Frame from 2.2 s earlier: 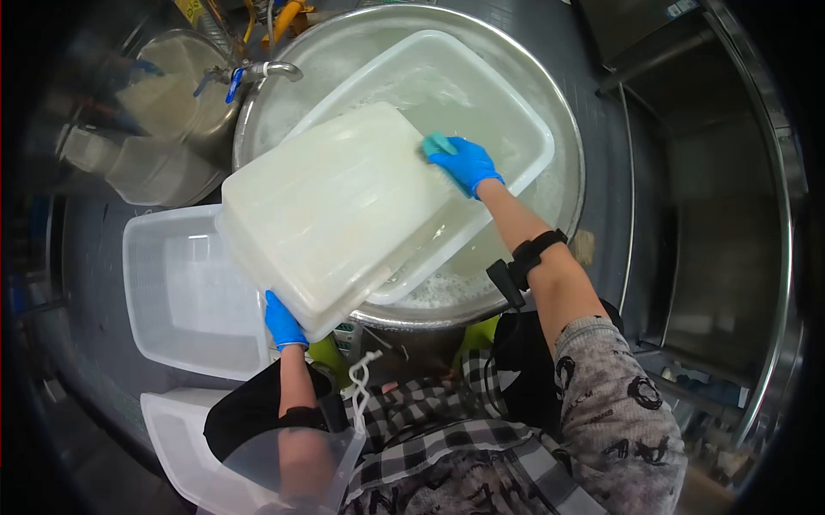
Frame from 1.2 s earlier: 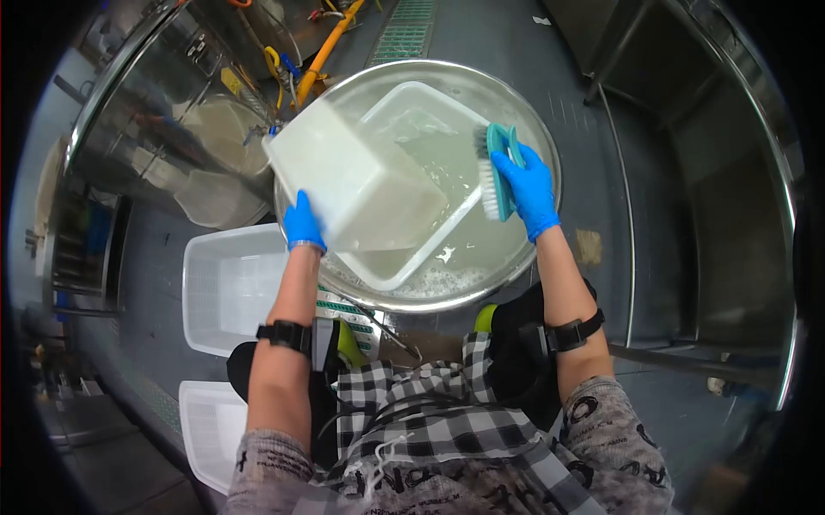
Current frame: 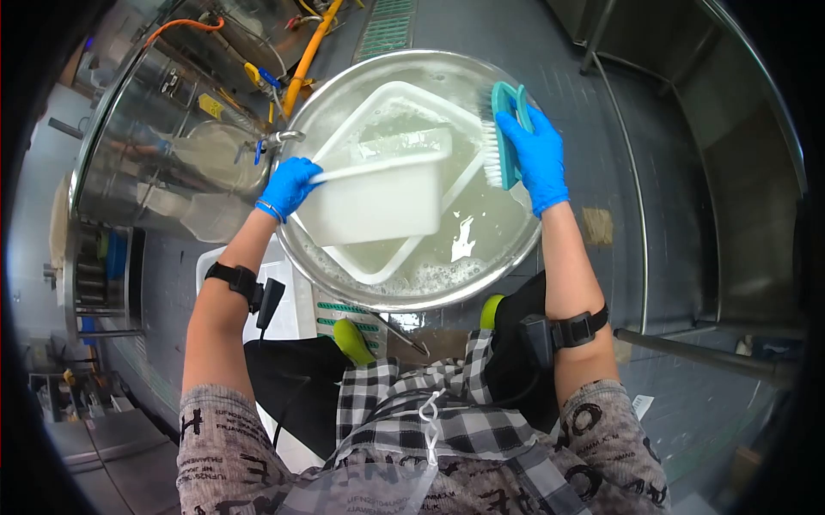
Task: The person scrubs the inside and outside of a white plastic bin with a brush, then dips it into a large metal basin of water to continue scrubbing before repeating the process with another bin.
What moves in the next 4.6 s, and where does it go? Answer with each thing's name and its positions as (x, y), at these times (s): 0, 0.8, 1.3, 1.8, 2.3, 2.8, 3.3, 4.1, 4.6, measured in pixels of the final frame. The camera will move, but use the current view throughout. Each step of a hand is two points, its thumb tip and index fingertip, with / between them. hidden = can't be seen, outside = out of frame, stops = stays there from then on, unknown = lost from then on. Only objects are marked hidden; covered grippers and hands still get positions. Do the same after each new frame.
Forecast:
white plastic bin: (380, 187) (383, 166) (387, 155) (390, 161) (391, 166) (370, 149) (351, 161) (346, 158) (357, 158)
teal scrub brush: (504, 135) (472, 140) (474, 135) (476, 133) (470, 133) (436, 147) (382, 85) (356, 103) (356, 112)
left hand: (320, 182)/(318, 174) (313, 220)/(310, 197) (414, 233)/(405, 221) (397, 233)/(394, 229) (356, 215)/(351, 213) (329, 202)/(332, 203) (310, 212)/(312, 204) (301, 200)/(302, 196) (298, 191)/(301, 189)
right hand: (501, 116)/(511, 107) (466, 125)/(477, 112) (467, 121)/(482, 111) (471, 116)/(486, 107) (463, 117)/(478, 106) (422, 152)/(442, 123) (369, 98)/(382, 84) (347, 115)/(361, 103) (350, 122)/(363, 105)

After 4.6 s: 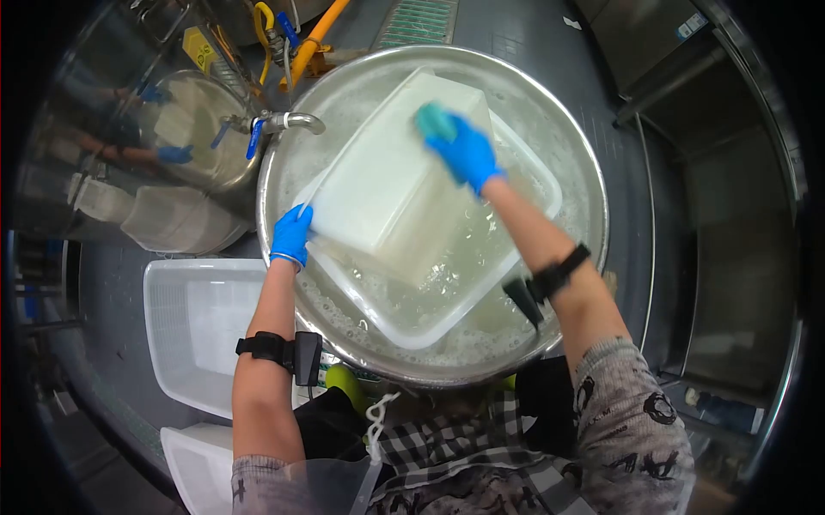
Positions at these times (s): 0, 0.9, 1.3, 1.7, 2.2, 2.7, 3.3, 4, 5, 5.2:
white plastic bin: (400, 180) (415, 178) (419, 204) (424, 206) (428, 198) (429, 198) (434, 204) (448, 198) (471, 231) (491, 234)
teal scrub brush: (438, 129) (431, 187) (453, 124) (453, 138) (513, 110) (494, 125) (491, 126) (605, 245) (659, 246) (658, 250)
left hand: (308, 210)/(309, 205) (341, 191)/(337, 190) (340, 181)/(341, 183) (342, 194)/(341, 194) (335, 200)/(337, 197) (341, 202)/(341, 201) (344, 206)/(345, 206) (347, 188)/(350, 204) (392, 276)/(380, 254) (444, 329)/(432, 306)
right hand: (429, 141)/(446, 119) (444, 213)/(428, 174) (453, 145)/(429, 118) (463, 154)/(441, 136) (518, 126)/(509, 104) (503, 143)/(497, 119) (502, 139)/(496, 116) (601, 246)/(609, 218) (670, 239)/(669, 218) (668, 248)/(669, 223)

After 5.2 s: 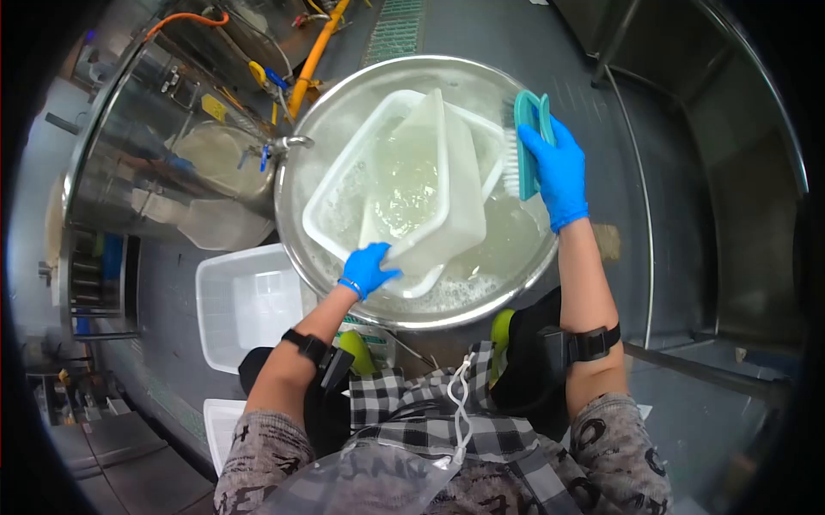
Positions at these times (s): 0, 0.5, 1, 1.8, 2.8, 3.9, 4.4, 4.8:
white plastic bin: (423, 187) (427, 205) (410, 136) (367, 185) (388, 192) (396, 201) (398, 194) (371, 177)
teal scrub brush: (527, 144) (591, 172) (572, 160) (365, 166) (408, 113) (421, 185) (386, 209) (461, 146)
left hand: (396, 266)/(386, 250) (398, 200)/(381, 192) (372, 122)/(356, 123) (315, 212)/(315, 199) (346, 223)/(344, 226) (371, 245)/(367, 249) (355, 236)/(351, 237) (320, 185)/(320, 188)
right hand: (525, 135)/(539, 119) (597, 161)/(603, 145) (574, 149)/(582, 133) (364, 182)/(368, 149) (401, 126)/(410, 105) (413, 201)/(430, 171) (378, 211)/(392, 184) (452, 138)/(468, 120)

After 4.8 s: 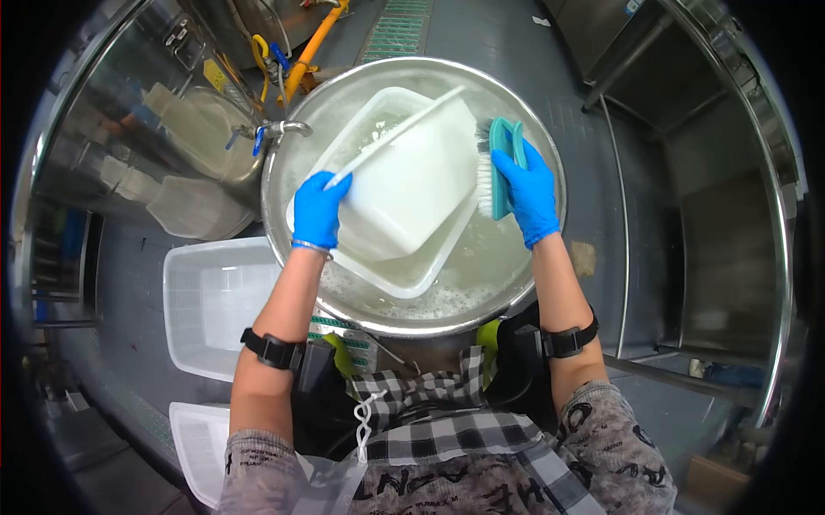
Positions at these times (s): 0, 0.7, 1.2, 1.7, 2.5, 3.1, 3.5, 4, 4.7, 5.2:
white plastic bin: (402, 180) (367, 178) (344, 197) (339, 197) (340, 196) (341, 193) (339, 185) (330, 187) (320, 183) (317, 184)
teal scrub brush: (500, 165) (457, 175) (376, 269) (357, 274) (371, 270) (387, 267) (352, 267) (393, 243) (361, 206) (362, 249)
left hand: (345, 180)/(343, 184) (293, 178)/(311, 177) (282, 229)/(300, 228) (287, 237)/(302, 232) (292, 231)/(307, 229) (292, 230)/(306, 229) (303, 228)/(317, 227) (272, 204)/(288, 204) (263, 205)/(277, 206) (258, 207)/(273, 206)
right hand: (497, 156)/(507, 140) (448, 180)/(466, 149) (377, 279)/(371, 258) (350, 286)/(358, 260) (366, 281)/(362, 258) (383, 276)/(380, 258) (351, 280)/(360, 268) (391, 254)/(394, 246) (350, 227)/(357, 212) (352, 260)/(365, 249)

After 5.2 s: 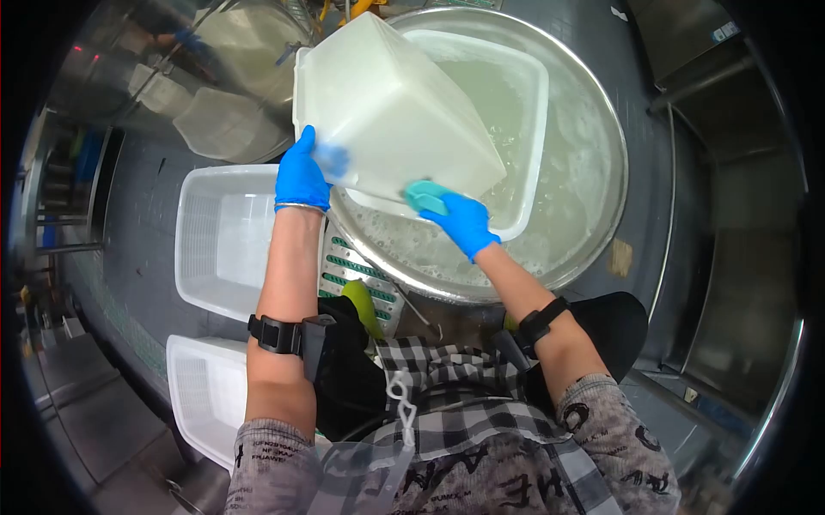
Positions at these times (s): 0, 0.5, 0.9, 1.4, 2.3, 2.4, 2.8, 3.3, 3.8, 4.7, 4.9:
white plastic bin: (389, 113) (390, 112) (421, 100) (435, 91) (460, 107) (460, 109) (491, 112) (489, 115) (464, 114) (449, 129) (450, 128)
teal scrub brush: (429, 198) (462, 196) (587, 163) (616, 164) (628, 162) (627, 159) (629, 162) (631, 160) (625, 159) (615, 153) (617, 154)
left hand: (312, 128)/(329, 130) (329, 123)/(343, 125) (371, 104)/(377, 107) (374, 90)/(381, 94) outside/(411, 13) (399, 9)/(411, 24) (517, 180)/(508, 182) (452, 120)/(455, 129) (410, 132)/(412, 144) (391, 21)/(390, 36) (381, 109)/(373, 108)
right hand: (417, 209)/(430, 198) (456, 211)/(472, 203) (581, 164)/(581, 169) (613, 164)/(608, 166) (626, 160)/(619, 161) (626, 157)/(619, 160) (626, 159)/(619, 161) (630, 158)/(622, 161) (625, 156)/(617, 157) (613, 151)/(606, 154) (617, 152)/(610, 156)

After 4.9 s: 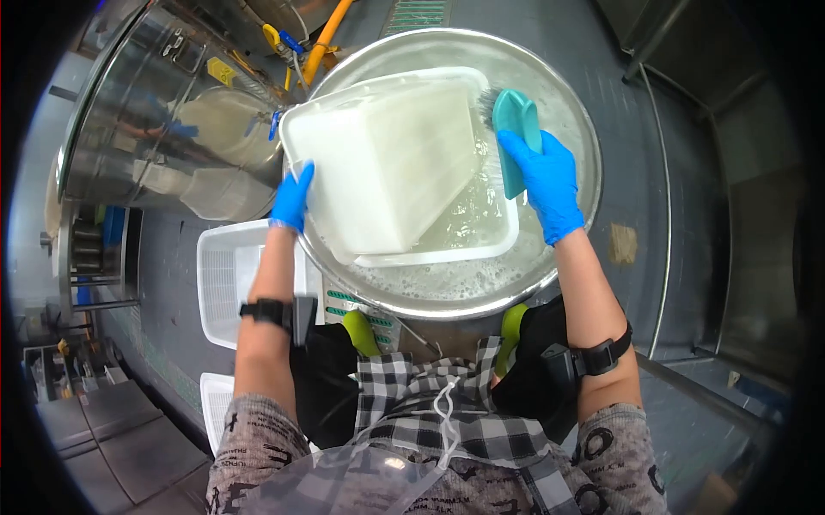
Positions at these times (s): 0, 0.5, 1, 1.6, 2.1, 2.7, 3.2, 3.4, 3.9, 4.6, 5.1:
white plastic bin: (380, 161) (371, 183) (360, 199) (343, 196) (340, 198) (342, 200) (344, 197) (344, 198) (347, 199) (353, 199) (347, 203)
teal scrub brush: (514, 138) (503, 143) (408, 246) (390, 283) (402, 276) (417, 271) (396, 279) (408, 274) (418, 276) (409, 281) (404, 286)
left hand: (310, 164)/(313, 162) (306, 188)/(320, 191) (305, 198)/(325, 202) (293, 198)/(310, 204) stops
right hand: (507, 137)/(513, 143) (494, 142)/(501, 147) (408, 261)/(424, 247) (388, 297)/(393, 280) (397, 289)/(405, 279) (415, 284)/(430, 269) (394, 291)/(404, 277) (407, 291)/(413, 282) (414, 289)/(425, 284) (400, 288)/(417, 274) (394, 296)/(411, 291)

